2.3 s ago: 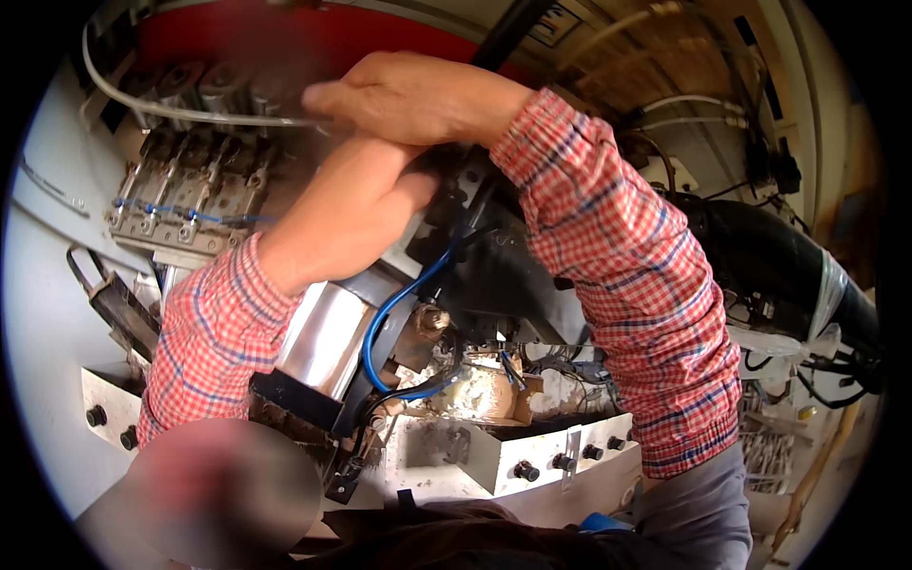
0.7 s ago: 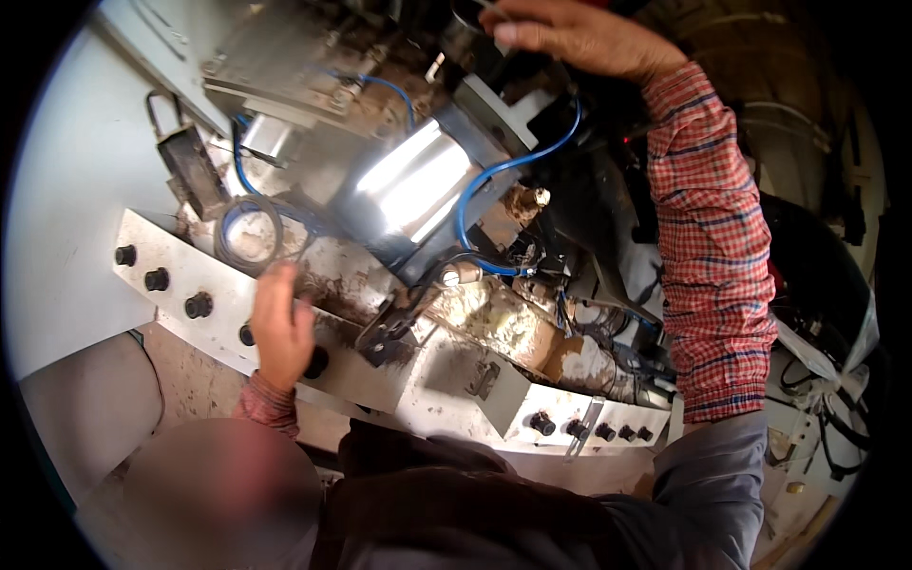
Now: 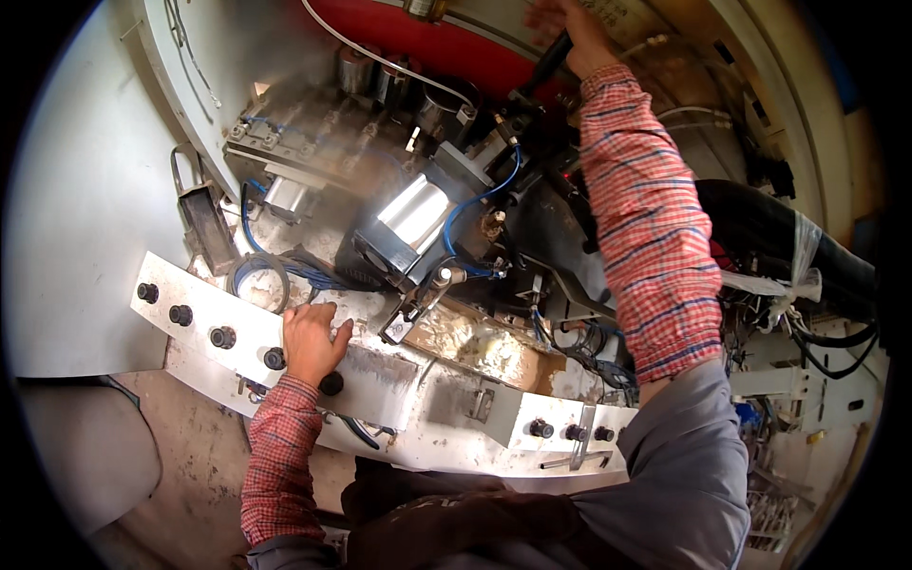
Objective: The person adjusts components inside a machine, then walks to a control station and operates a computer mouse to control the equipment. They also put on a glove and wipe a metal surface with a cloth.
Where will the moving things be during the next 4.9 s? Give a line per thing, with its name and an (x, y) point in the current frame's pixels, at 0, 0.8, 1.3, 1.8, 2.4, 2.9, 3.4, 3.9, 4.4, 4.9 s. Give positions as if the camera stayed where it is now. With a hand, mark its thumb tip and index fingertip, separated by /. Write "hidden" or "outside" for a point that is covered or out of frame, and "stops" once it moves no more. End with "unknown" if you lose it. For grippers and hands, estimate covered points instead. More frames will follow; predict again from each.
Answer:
black cylindrical machine handle: (550, 60) (542, 51) (573, 42) (589, 41) (563, 42) (582, 55) (528, 52) (566, 62) (530, 52) (525, 60)
left hand: (348, 325)/(334, 316) (351, 334)/(337, 325) (349, 339)/(336, 317) (355, 343)/(344, 313) (349, 343)/(335, 313) (353, 332)/(341, 312) (344, 327)/(332, 321) (355, 328)/(343, 325) (343, 323)/(329, 321) (338, 322)/(326, 317)
right hand: outside/(537, 4) (581, 23)/(562, 27) (632, 31)/(622, 46) outside/(603, 12) (618, 1)/(610, 18) (631, 8)/(623, 25) (585, 32)/(552, 44) (600, 11)/(584, 20) (584, 33)/(577, 33) (518, 41)/(542, 34)

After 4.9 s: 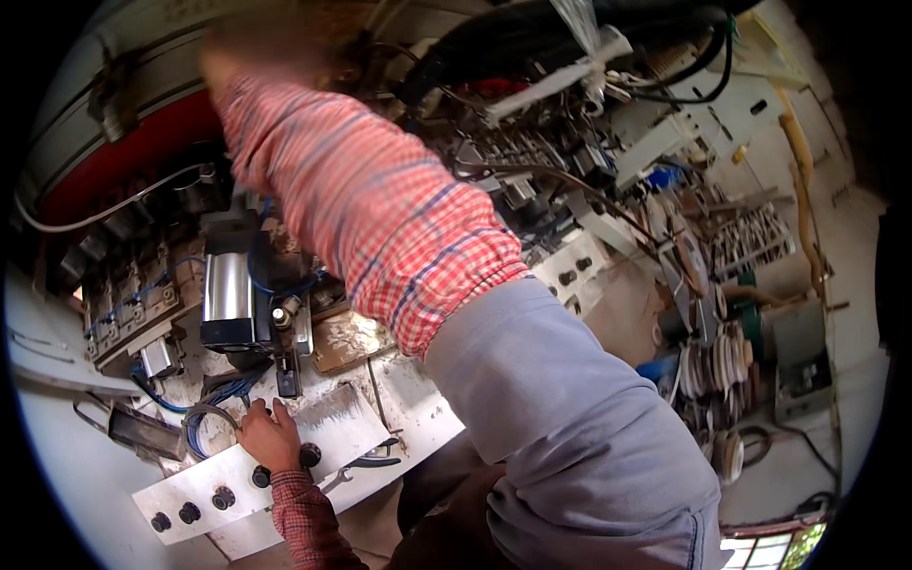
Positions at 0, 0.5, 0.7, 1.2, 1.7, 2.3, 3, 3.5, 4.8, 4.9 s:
black cylindrical machine handle: (227, 83) (223, 97) (250, 82) (244, 69) (247, 79) (266, 67) (253, 84) (221, 81) (238, 73) (245, 72)
right hand: (215, 71)/(235, 45) (241, 27)/(227, 44) (245, 35)/(256, 26) (292, 16)/(280, 27) (243, 31)/(247, 32) (272, 19)/(268, 23) (250, 29)/(253, 32) (247, 38)/(251, 33) (271, 20)/(271, 24) (278, 9)/(275, 16)

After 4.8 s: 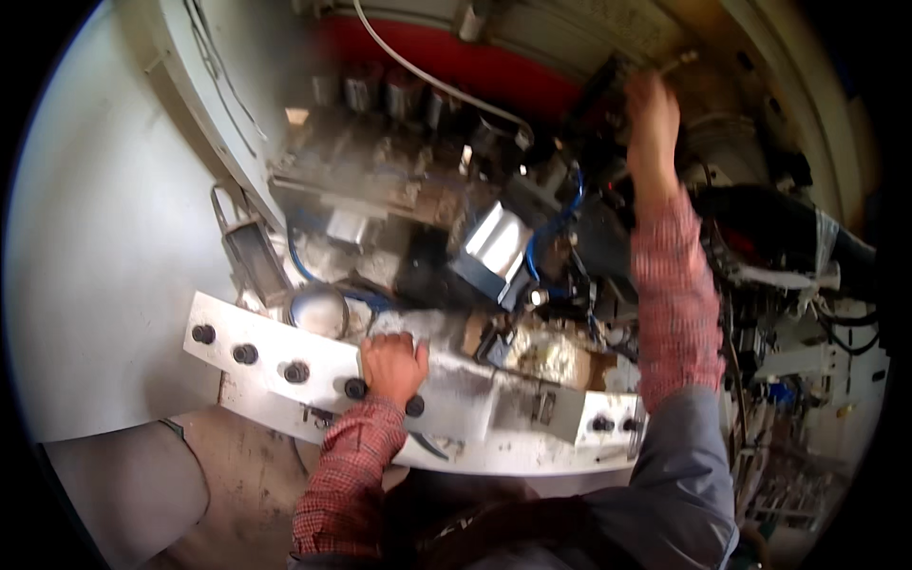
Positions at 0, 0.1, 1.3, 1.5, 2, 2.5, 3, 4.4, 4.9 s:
black cylindrical machine handle: (596, 85) (595, 88) (596, 92) (591, 88) (597, 92) (603, 96) (611, 101) stops
left hand: (423, 345)/(406, 348) (425, 344)/(409, 346) (425, 343)/(408, 346) (424, 344)/(406, 346) (398, 346)/(384, 346) (393, 340)/(378, 341) (374, 334)/(354, 330) (399, 329)/(383, 332) (539, 393)/(551, 375)
right hand: (648, 72)/(636, 69) (650, 64)/(636, 63) (645, 52)/(614, 52) (616, 39)/(581, 47) (579, 60)/(584, 61) (648, 380)/(649, 369) (664, 382)/(669, 369) (668, 405)/(665, 387) (643, 402)/(643, 392)

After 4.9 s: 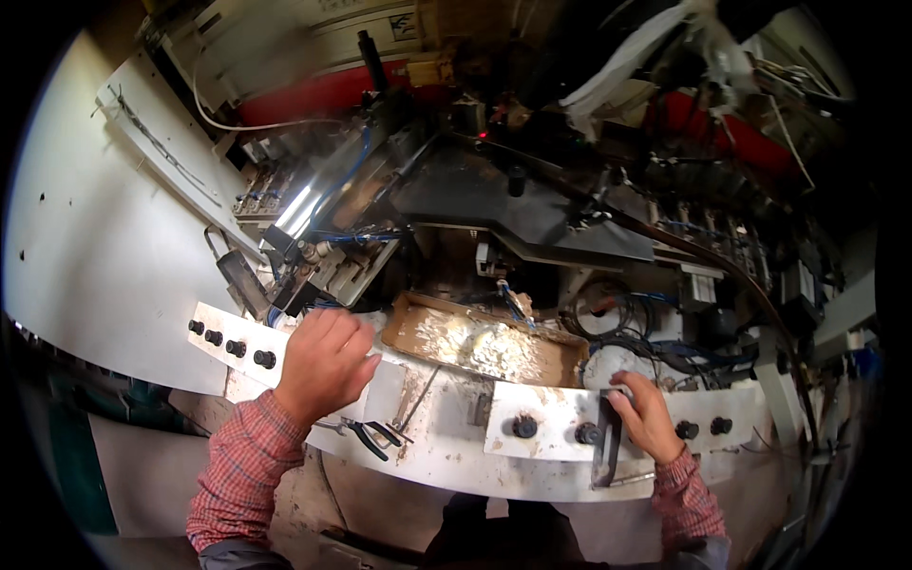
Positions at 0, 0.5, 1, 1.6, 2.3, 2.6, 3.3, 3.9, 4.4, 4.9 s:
dark brown edge banding strip: (658, 235) (658, 235) (649, 215) (638, 206) (654, 218) (633, 195) (627, 202) (625, 205) (612, 197) (638, 212)
left hand: (370, 358)/(369, 333) (397, 479)/(395, 459) (344, 448)/(336, 417) (364, 438)/(347, 396) (412, 235)/(392, 196) (410, 226)/(392, 200) (409, 248)/(405, 203) (358, 429)/(351, 391) (372, 420)/(365, 384) (380, 427)/(373, 394)
right hand: (615, 397)/(618, 382) (614, 383)/(620, 376) (653, 231)/(656, 209) (632, 231)/(635, 223) (645, 241)/(648, 235) (622, 226)/(623, 216) (635, 234)/(626, 211) (646, 235)/(641, 222) (646, 227)/(640, 212) (674, 239)/(664, 215)

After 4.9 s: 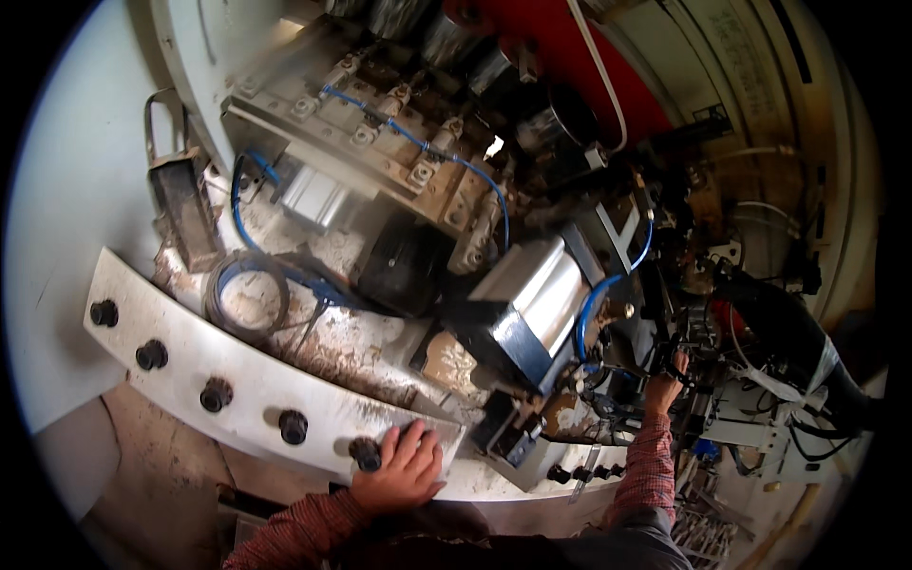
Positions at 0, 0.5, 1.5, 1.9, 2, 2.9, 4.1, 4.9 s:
left hand: (440, 482)/(434, 450) (433, 482)/(435, 468) (432, 484)/(438, 464) (427, 494)/(435, 477) (427, 497)/(438, 482) (392, 470)/(411, 461) (550, 513)/(579, 504) (657, 513)/(660, 508)
right hand: (669, 363)/(674, 347) (670, 377)/(680, 362) (672, 373)/(683, 364) (676, 372)/(689, 364) (680, 376)/(693, 368) (656, 347)/(668, 336) outside outside

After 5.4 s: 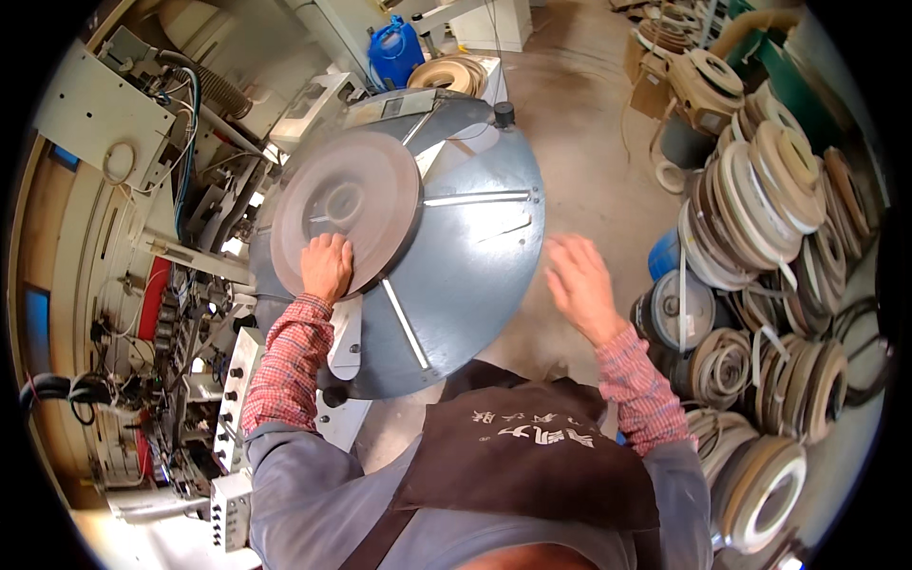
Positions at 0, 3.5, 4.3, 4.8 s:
right hand: (554, 271)/(551, 244) (641, 24)/(643, 28) outside outside

